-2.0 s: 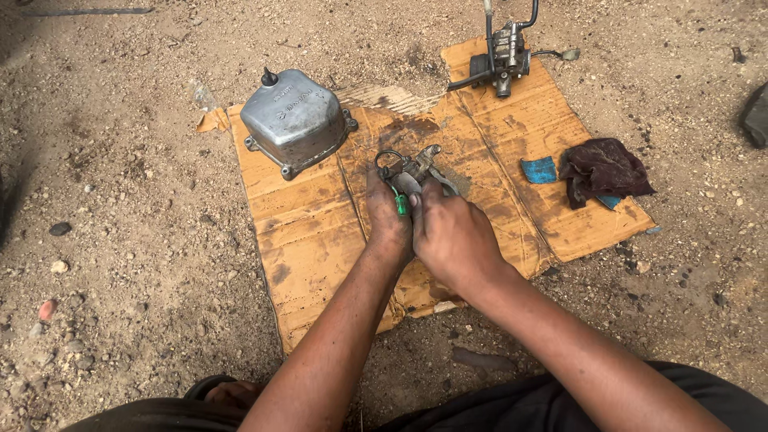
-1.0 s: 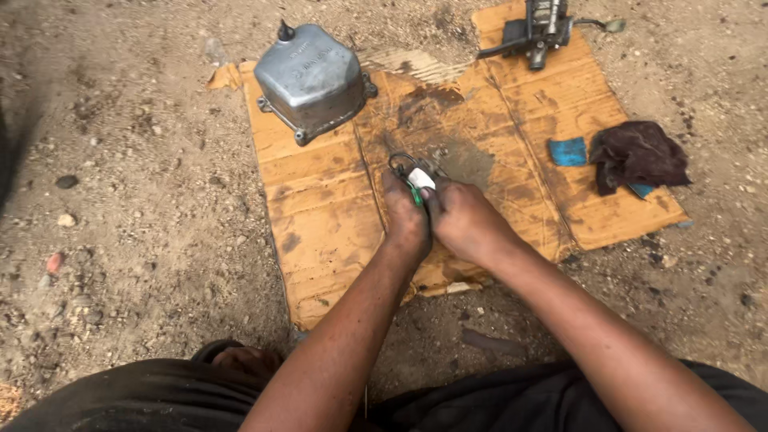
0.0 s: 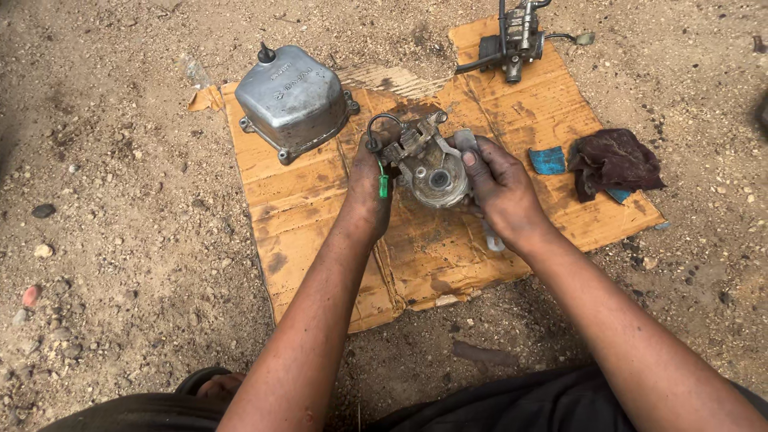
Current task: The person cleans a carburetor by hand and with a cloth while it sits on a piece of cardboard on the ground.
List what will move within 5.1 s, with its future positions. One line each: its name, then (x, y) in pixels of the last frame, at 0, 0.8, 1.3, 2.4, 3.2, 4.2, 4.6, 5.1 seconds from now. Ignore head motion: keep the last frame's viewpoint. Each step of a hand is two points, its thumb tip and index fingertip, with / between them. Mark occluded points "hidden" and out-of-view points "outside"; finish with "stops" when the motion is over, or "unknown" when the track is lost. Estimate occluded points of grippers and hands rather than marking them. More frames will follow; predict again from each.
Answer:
metal carburetor bowl with green wire connector: (428, 166) (465, 149) (465, 162) (414, 184) (444, 179) (401, 171) (385, 172) (405, 184)
short hacksaw blade: (480, 192) hidden hidden (464, 150) hidden (472, 226) (486, 199) (430, 190)
left hand: (376, 128)/(401, 126) (448, 144)/(452, 117) (446, 163)/(450, 150) (358, 121)/(414, 119) (440, 139)/(456, 145) (365, 120)/(400, 126) (322, 120)/(375, 125) (368, 117)/(410, 134)
right hand: (463, 156)/(452, 139) (509, 151)/(484, 125) (501, 166)/(483, 140) (459, 156)/(461, 153) (458, 210)/(459, 211) (446, 195)/(436, 190) (484, 174)/(483, 154) (453, 210)/(450, 200)

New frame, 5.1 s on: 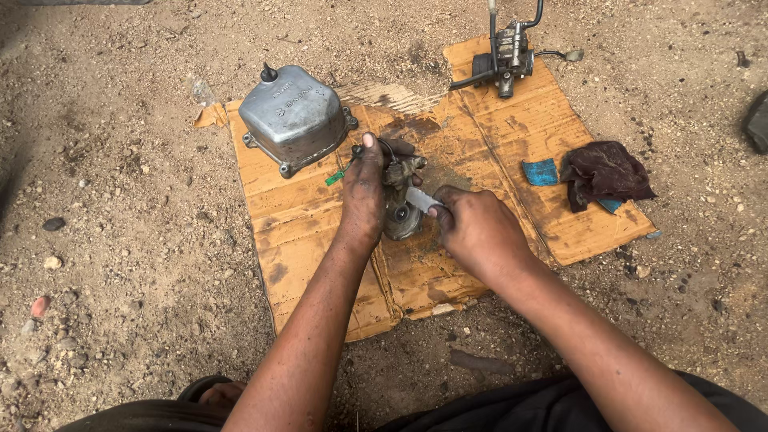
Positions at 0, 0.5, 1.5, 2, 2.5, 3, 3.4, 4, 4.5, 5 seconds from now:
metal carburetor bowl with green wire connector: (402, 198) (423, 189) (426, 190) (401, 196) (403, 201) (429, 205) (404, 194) (416, 194) (402, 195) (406, 204)
short hacksaw blade: (427, 203) (436, 214) (453, 237) (434, 196) (420, 195) (420, 216) (421, 234) (433, 233) (442, 233) (430, 217)
left hand: (364, 134)/(406, 150) (417, 151)/(435, 170) (416, 158)/(433, 174) (342, 137)/(401, 149) (351, 138)/(409, 154) (418, 162)/(434, 185) (368, 136)/(416, 160) (398, 146)/(428, 163) (351, 127)/(415, 141) (377, 129)/(434, 166)
right hand: (450, 222)/(448, 213) (452, 232)/(453, 231) (428, 219)/(428, 238) (435, 201)/(434, 169) (455, 231)/(450, 225) (442, 242)/(441, 245) (427, 233)/(431, 230) (453, 235)/(456, 238) (441, 231)/(462, 244) (475, 226)/(485, 242)

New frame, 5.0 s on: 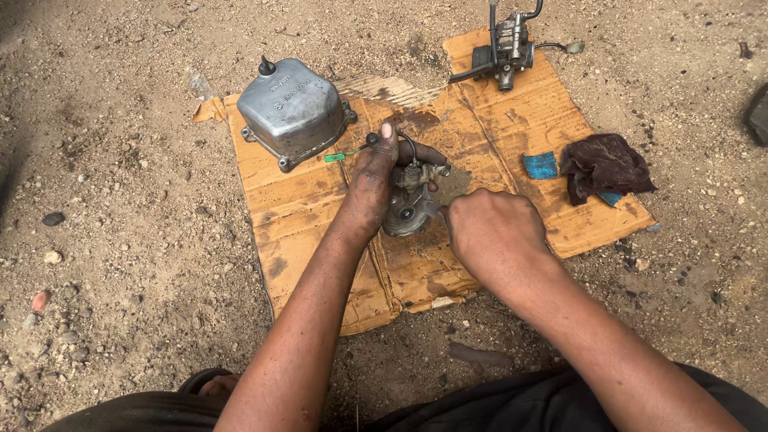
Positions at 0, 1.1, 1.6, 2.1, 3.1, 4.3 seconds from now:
metal carburetor bowl with green wire connector: (410, 198) (381, 174) (386, 179) (387, 186) (391, 162) (401, 165)
short hacksaw blade: (434, 211) (477, 208) (499, 189) (510, 204) stops
small blue-backed sandpaper piece: (540, 166) (540, 166) (540, 166) (496, 174) (410, 189) hidden
left hand: (382, 121)/(439, 160) (292, 140)/(355, 125) (302, 141)/(363, 132) (315, 145)/(372, 140) (325, 128)/(384, 123) (342, 125)/(399, 132)
right hand: (479, 220)/(488, 236) (493, 193)/(507, 196) (509, 213)/(515, 208) (532, 164)/(530, 146) (445, 230)/(413, 202) (403, 220)/(391, 212)

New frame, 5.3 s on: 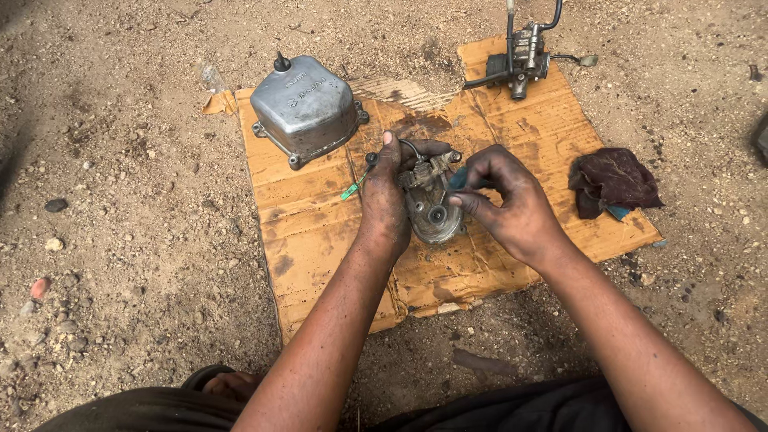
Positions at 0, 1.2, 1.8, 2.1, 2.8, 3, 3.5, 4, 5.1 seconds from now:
metal carburetor bowl with green wire connector: (432, 200) (425, 181) (416, 193) (419, 195) (413, 185) (421, 174) (411, 189) (410, 192) (455, 180)
small blue-backed sandpaper piece: (458, 179) hidden (433, 191) (433, 192) (433, 184) (437, 182) (449, 177) (430, 189) hidden
left hand: (383, 133)/(439, 148) (379, 133)/(422, 144) (357, 141)/(409, 149) (363, 141)/(408, 151) (348, 132)/(401, 136) (370, 133)/(414, 141) (345, 138)/(392, 144) (347, 145)/(393, 150) (431, 149)/(462, 147)
right hand: (451, 201)/(469, 188) (455, 207)/(437, 186) (442, 200)/(449, 209) (437, 204)/(436, 207) (448, 198)/(446, 203) (440, 200)/(436, 207) (457, 187)/(457, 182) (443, 203)/(435, 195) (439, 225)/(438, 228)

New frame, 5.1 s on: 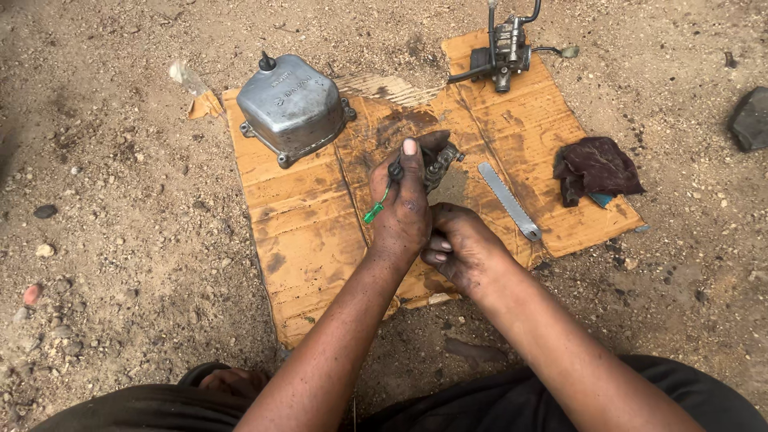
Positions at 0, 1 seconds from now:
metal carburetor bowl with green wire connector: (437, 170) (392, 178)
left hand: (411, 140)/(443, 138) (337, 149)/(382, 146)
right hand: (425, 216)/(424, 218) (411, 201)/(416, 198)

